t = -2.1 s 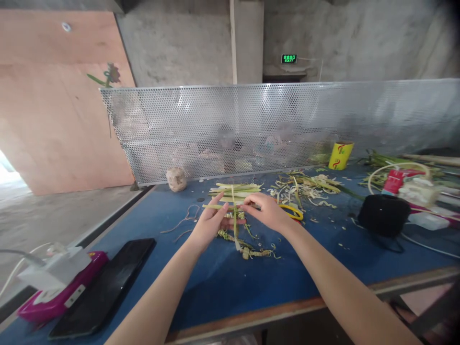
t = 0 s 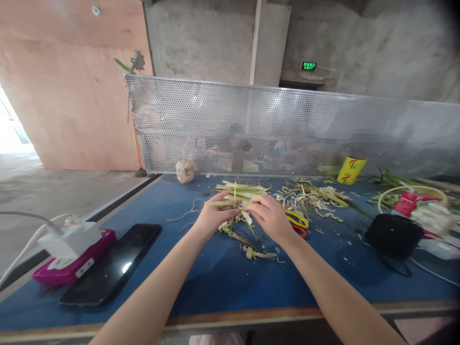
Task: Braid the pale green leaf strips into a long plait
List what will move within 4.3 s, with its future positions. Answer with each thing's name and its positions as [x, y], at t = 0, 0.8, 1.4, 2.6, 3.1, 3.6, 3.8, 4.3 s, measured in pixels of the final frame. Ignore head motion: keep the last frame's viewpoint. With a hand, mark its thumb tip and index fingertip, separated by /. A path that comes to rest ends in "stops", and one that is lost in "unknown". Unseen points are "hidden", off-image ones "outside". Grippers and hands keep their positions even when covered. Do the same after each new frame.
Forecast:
pale green leaf strip plait: [241, 209] [237, 214] [242, 214] [242, 217] [242, 214] [245, 222] [246, 219] [243, 218]
right hand: [250, 210]/[244, 209] [245, 223]/[238, 224] [249, 214]/[241, 207] [243, 216]/[244, 214] [244, 215]/[238, 205] [247, 219]/[241, 223] [248, 218]/[250, 226] [248, 216]/[243, 218]

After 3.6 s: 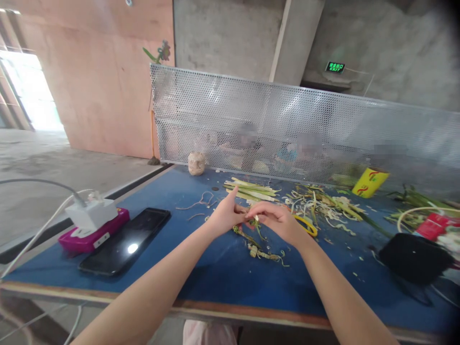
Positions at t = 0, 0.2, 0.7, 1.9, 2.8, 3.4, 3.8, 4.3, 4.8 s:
pale green leaf strip plait: [253, 219] [254, 217] [251, 215] [247, 213] [251, 206] [251, 209] [247, 206] [256, 204] [256, 211]
left hand: [255, 217]/[237, 187] [254, 216]/[240, 186] [253, 211]/[241, 190] [248, 207]/[244, 196] [252, 201]/[247, 186] [254, 202]/[244, 187] [244, 195]/[232, 178] [254, 205]/[246, 183] [262, 223]/[258, 194]
right hand: [257, 216]/[250, 220] [257, 216]/[258, 224] [257, 214]/[251, 215] [252, 225]/[243, 214] [260, 213]/[251, 210] [259, 212]/[255, 212] [259, 213]/[256, 216] [265, 199]/[265, 212] [258, 209]/[256, 209]

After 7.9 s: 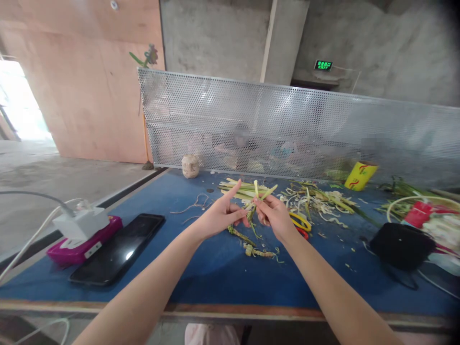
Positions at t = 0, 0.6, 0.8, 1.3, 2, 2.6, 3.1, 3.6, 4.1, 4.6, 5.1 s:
pale green leaf strip plait: [254, 204] [247, 210] [246, 209] [250, 207] [249, 211] [248, 203] [253, 203] [248, 206] [246, 205] [248, 203] [246, 207]
left hand: [251, 211]/[239, 183] [245, 202]/[234, 184] [240, 199]/[228, 182] [249, 215]/[236, 186] [252, 226]/[249, 210] [251, 209]/[224, 180] [257, 212]/[241, 184] [252, 210]/[226, 180] [249, 204]/[228, 180] [247, 206]/[231, 177] [246, 210]/[224, 176]
right hand: [254, 198]/[254, 201] [246, 207]/[245, 217] [244, 208]/[244, 217] [247, 206]/[248, 206] [246, 208]/[241, 212] [252, 201]/[246, 200] [261, 196]/[256, 196] [250, 210]/[259, 223] [255, 209]/[264, 222] [252, 211]/[244, 205] [247, 215]/[242, 207]

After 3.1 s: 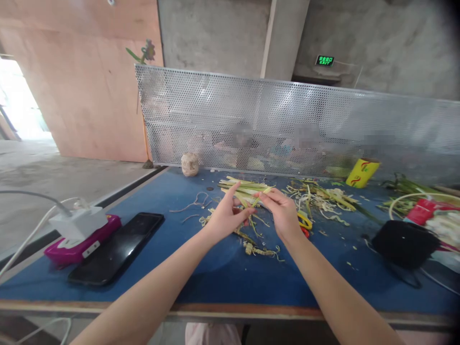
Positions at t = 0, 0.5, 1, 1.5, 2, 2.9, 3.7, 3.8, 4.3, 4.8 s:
pale green leaf strip plait: [253, 202] [247, 205] [246, 204] [248, 202] [246, 206] [248, 205] [247, 212] [246, 211] [244, 205] [247, 203]
left hand: [257, 211]/[241, 183] [251, 209]/[226, 179] [249, 203]/[228, 179] [247, 205]/[230, 176] [245, 209]/[223, 174] [252, 225]/[253, 226] [246, 204]/[234, 185] [244, 202]/[231, 184] [235, 193]/[223, 178] [243, 201]/[230, 183]
right hand: [261, 195]/[256, 195] [250, 209]/[259, 222] [255, 207]/[264, 221] [252, 210]/[243, 204] [247, 214]/[242, 206] [244, 208]/[247, 209] [243, 208]/[245, 218] [243, 209]/[246, 219] [248, 203]/[241, 207] [251, 201]/[243, 197]

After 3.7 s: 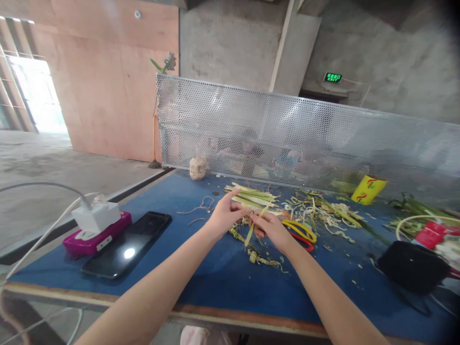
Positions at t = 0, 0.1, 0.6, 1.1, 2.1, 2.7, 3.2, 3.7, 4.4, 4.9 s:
pale green leaf strip plait: [254, 218] [253, 218] [251, 212] [254, 209] [252, 210] [253, 211] [248, 209] [253, 211] [253, 209] [248, 211]
left hand: [254, 211]/[242, 191] [252, 208]/[239, 190] [244, 199]/[232, 184] [251, 207]/[238, 189] [253, 208]/[242, 195] [254, 210]/[227, 186] [251, 204]/[229, 190] [257, 214]/[232, 187] [249, 205]/[227, 195] [253, 211]/[223, 196]
right hand: [250, 215]/[251, 224] [250, 215]/[252, 225] [256, 210]/[248, 213] [258, 208]/[251, 204] [257, 211]/[252, 212] [257, 213]/[251, 211] [256, 215]/[248, 214] [258, 212]/[255, 213] [263, 208]/[258, 208] [252, 218]/[250, 220]

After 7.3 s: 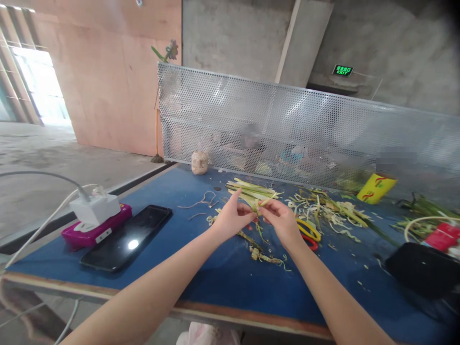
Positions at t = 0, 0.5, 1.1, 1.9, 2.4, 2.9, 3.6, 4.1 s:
left hand: [260, 216]/[242, 189] [258, 205]/[245, 190] [257, 212]/[248, 187] [262, 214]/[257, 187] [262, 208]/[255, 188] [257, 200]/[254, 191] [251, 210]/[250, 200] [255, 205]/[248, 199]
right hand: [258, 209]/[259, 207] [264, 209]/[255, 205] [261, 214]/[255, 214] [263, 207]/[260, 206] [265, 208]/[264, 212] [268, 212]/[258, 210] [250, 218]/[252, 210] [259, 210]/[256, 207]

